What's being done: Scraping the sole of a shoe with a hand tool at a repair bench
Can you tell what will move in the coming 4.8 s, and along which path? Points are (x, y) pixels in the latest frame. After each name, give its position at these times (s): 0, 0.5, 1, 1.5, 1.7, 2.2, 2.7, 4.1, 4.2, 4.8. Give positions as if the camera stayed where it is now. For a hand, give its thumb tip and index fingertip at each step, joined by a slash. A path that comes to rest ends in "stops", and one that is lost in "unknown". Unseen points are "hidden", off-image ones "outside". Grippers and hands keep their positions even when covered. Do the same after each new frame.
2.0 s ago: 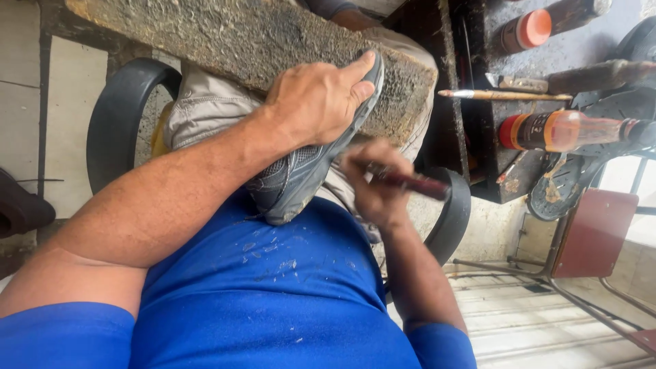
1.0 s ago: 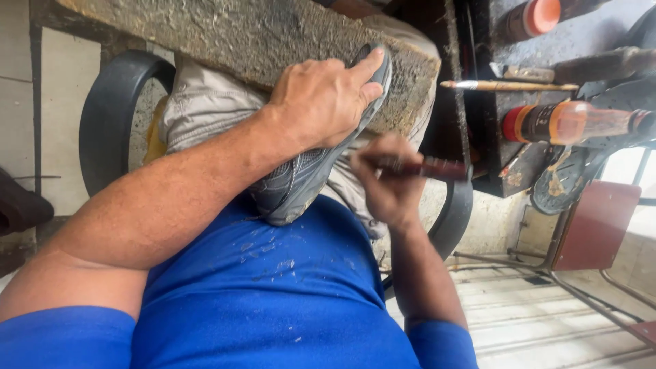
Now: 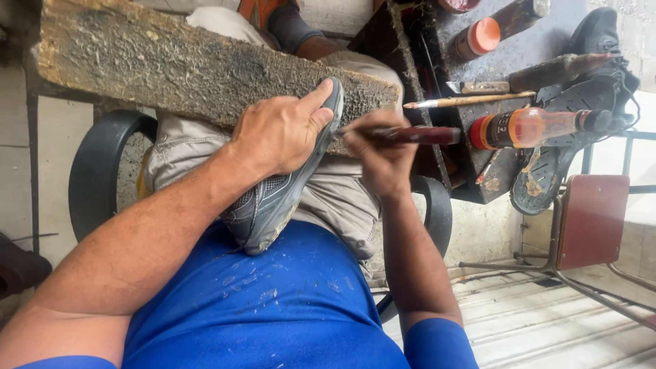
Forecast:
gray sneaker: (287, 182) (282, 177) (281, 176) (276, 177) (275, 178) (280, 179) (281, 178) (287, 189) stops
knife with dark red handle: (405, 135) (401, 92) (349, 212) (364, 111) (367, 123) (368, 112) (367, 137) (368, 176) (364, 190) (401, 148)
left hand: (327, 111)/(331, 86) (322, 101)/(325, 79) (309, 102)/(316, 79) (283, 93)/(296, 79) (283, 95)/(297, 80) (290, 100)/(303, 85) (292, 99)/(303, 84) (322, 119)/(304, 83) (320, 117)/(303, 82) (315, 115)/(304, 84)
right hand: (340, 134)/(356, 127) (353, 80)/(368, 78) (296, 200)/(308, 195) (328, 96)/(337, 88) (314, 118)/(323, 114) (324, 109)/(333, 98) (324, 123)/(333, 125) (319, 185)/(334, 175) (309, 203)/(327, 196) (345, 134)/(363, 133)

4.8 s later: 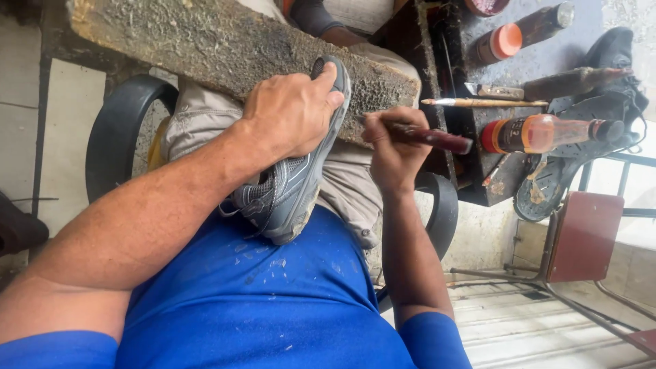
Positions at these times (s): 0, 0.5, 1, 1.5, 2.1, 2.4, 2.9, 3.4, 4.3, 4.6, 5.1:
gray sneaker: (302, 167) (298, 167) (290, 165) (280, 156) (277, 159) (281, 165) (272, 159) (266, 157) (271, 164) (277, 169) (278, 167)
knife with dark red handle: (422, 136) (416, 92) (397, 101) (356, 184) (355, 201) (371, 191) (350, 183) (345, 180) (288, 272) (347, 192) (290, 281)
left hand: (339, 97)/(331, 66) (335, 87)/(329, 67) (321, 89)/(317, 67) (288, 84)/(289, 58) (297, 82)/(292, 56) (310, 88)/(299, 56) (285, 80)/(278, 51) (263, 81)/(262, 56) (291, 83)/(279, 62) (310, 95)/(294, 61) (307, 92)/(292, 61)
right hand: (368, 118)/(387, 118) (365, 89)/(380, 84) (357, 86)/(365, 85) (308, 175)/(321, 177) (300, 196)/(314, 201) (323, 186)/(339, 184) (312, 186)/(325, 176) (294, 176)/(307, 172) (288, 217)/(305, 230) (344, 134)/(341, 166) (290, 225)/(307, 236)

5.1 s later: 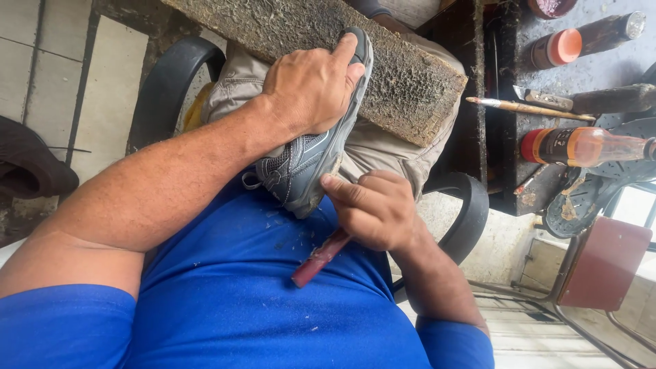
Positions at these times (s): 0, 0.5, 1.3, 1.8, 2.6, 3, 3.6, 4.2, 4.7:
gray sneaker: (318, 144) (317, 143) (327, 147) (332, 150) (330, 148) (329, 150) (329, 146) (313, 133) (306, 138)
knife with dark red handle: (326, 252) (459, 140) (428, 131) (426, 115) (434, 147) (422, 132) (440, 142) (400, 153) (401, 213)
left hand: (360, 70)/(350, 37) (361, 69)/(350, 44) (381, 82)/(370, 41) (383, 83)/(373, 45) (378, 79)/(367, 44) (378, 85)/(370, 46) (376, 78)/(367, 41) (338, 56)/(336, 31) (337, 57)/(333, 32)
right hand: (333, 197)/(347, 211) (399, 156)/(415, 153) (371, 151)/(393, 132) (369, 139)/(392, 119) (384, 134)/(405, 129) (368, 139)/(385, 131) (382, 140)/(405, 133) (353, 139)/(369, 143) (333, 208)/(333, 209)

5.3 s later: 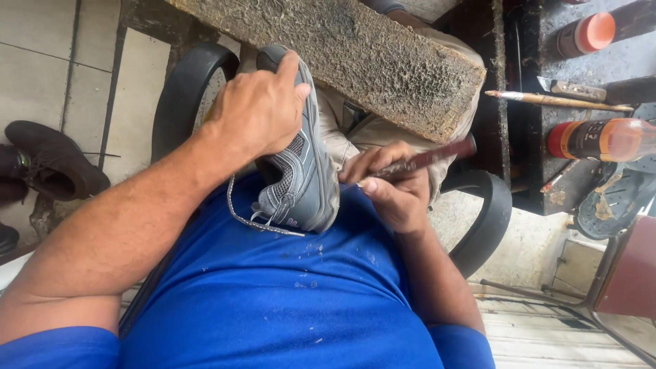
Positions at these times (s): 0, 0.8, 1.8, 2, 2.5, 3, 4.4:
gray sneaker: (297, 154) (295, 153) (299, 155) (301, 154) (302, 155) (301, 157) (311, 192)
knife with dark red handle: (415, 162) (404, 138) (418, 206) (418, 207) (421, 203) (396, 129) (463, 230)
left hand: (305, 90)/(289, 63) (304, 91)/(293, 57) (307, 90)/(294, 66) (310, 89)/(296, 67) (313, 90)/(299, 75) (312, 93)/(296, 78) (334, 265)/(320, 181)
right hand: (366, 186)/(377, 171) (352, 164)/(370, 151) (355, 213)/(372, 208) (354, 210)/(361, 216) (355, 214)/(366, 211) (357, 137)/(371, 127) (390, 232)/(412, 219)

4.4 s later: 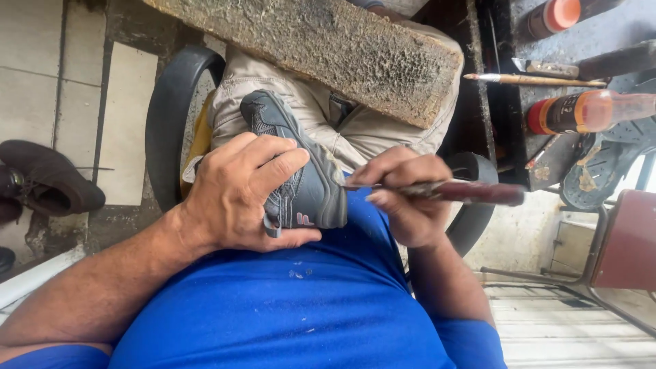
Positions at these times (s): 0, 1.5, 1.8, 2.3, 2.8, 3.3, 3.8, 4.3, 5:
gray sneaker: (297, 169) (342, 147) (338, 155) (330, 145) (352, 111) (353, 101) (331, 137) (327, 140) (340, 124)
knife with dark red handle: (441, 191) (477, 134) (459, 138) (443, 124) (475, 114) (475, 90) (432, 136) (436, 136) (417, 258)
left hand: (325, 238)/(305, 157) (352, 194)/(341, 122) (364, 198)/(341, 128) (342, 195)/(343, 109) (345, 152)/(359, 95) (348, 140)/(367, 77) (352, 183)/(340, 110) (347, 193)/(332, 109) (361, 179)/(345, 93)
right hand: (373, 199)/(393, 185) (393, 157)/(416, 139) (377, 155)/(395, 159) (379, 139)/(404, 118) (394, 121)/(405, 121) (416, 85)/(439, 75) (375, 140)/(400, 126) (377, 127)/(390, 134) (374, 205)/(386, 214)

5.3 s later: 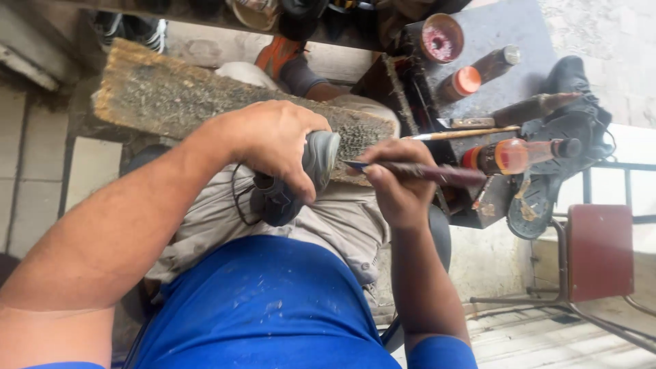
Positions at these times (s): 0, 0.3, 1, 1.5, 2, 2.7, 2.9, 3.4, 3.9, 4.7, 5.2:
gray sneaker: (294, 182) (305, 171) (313, 174) (314, 171) (311, 167) (310, 169) (307, 172) (308, 167) (302, 164) (294, 160) (292, 162)
knife with dark red handle: (418, 172) (419, 114) (421, 115) (416, 126) (426, 129) (425, 135) (431, 135) (411, 144) (382, 162) (358, 167) (367, 165)
left hand: (310, 203)/(313, 156) (332, 178)/(342, 142) (342, 171)/(350, 148) (339, 170)/(347, 148) (353, 163)/(357, 129) (358, 165)/(359, 123) (354, 166)/(357, 122) (344, 161)/(355, 121) (354, 125)/(346, 119) (328, 92)/(325, 116) (328, 96)/(320, 118)
right hand: (372, 169)/(381, 156) (377, 116)/(396, 109) (391, 116)/(402, 111) (387, 123)/(397, 119) (389, 126)/(403, 124) (387, 128)/(401, 129) (395, 125)/(409, 127) (384, 125)/(392, 125) (356, 136)/(366, 135) (325, 145)/(335, 144) (327, 146)/(337, 146)

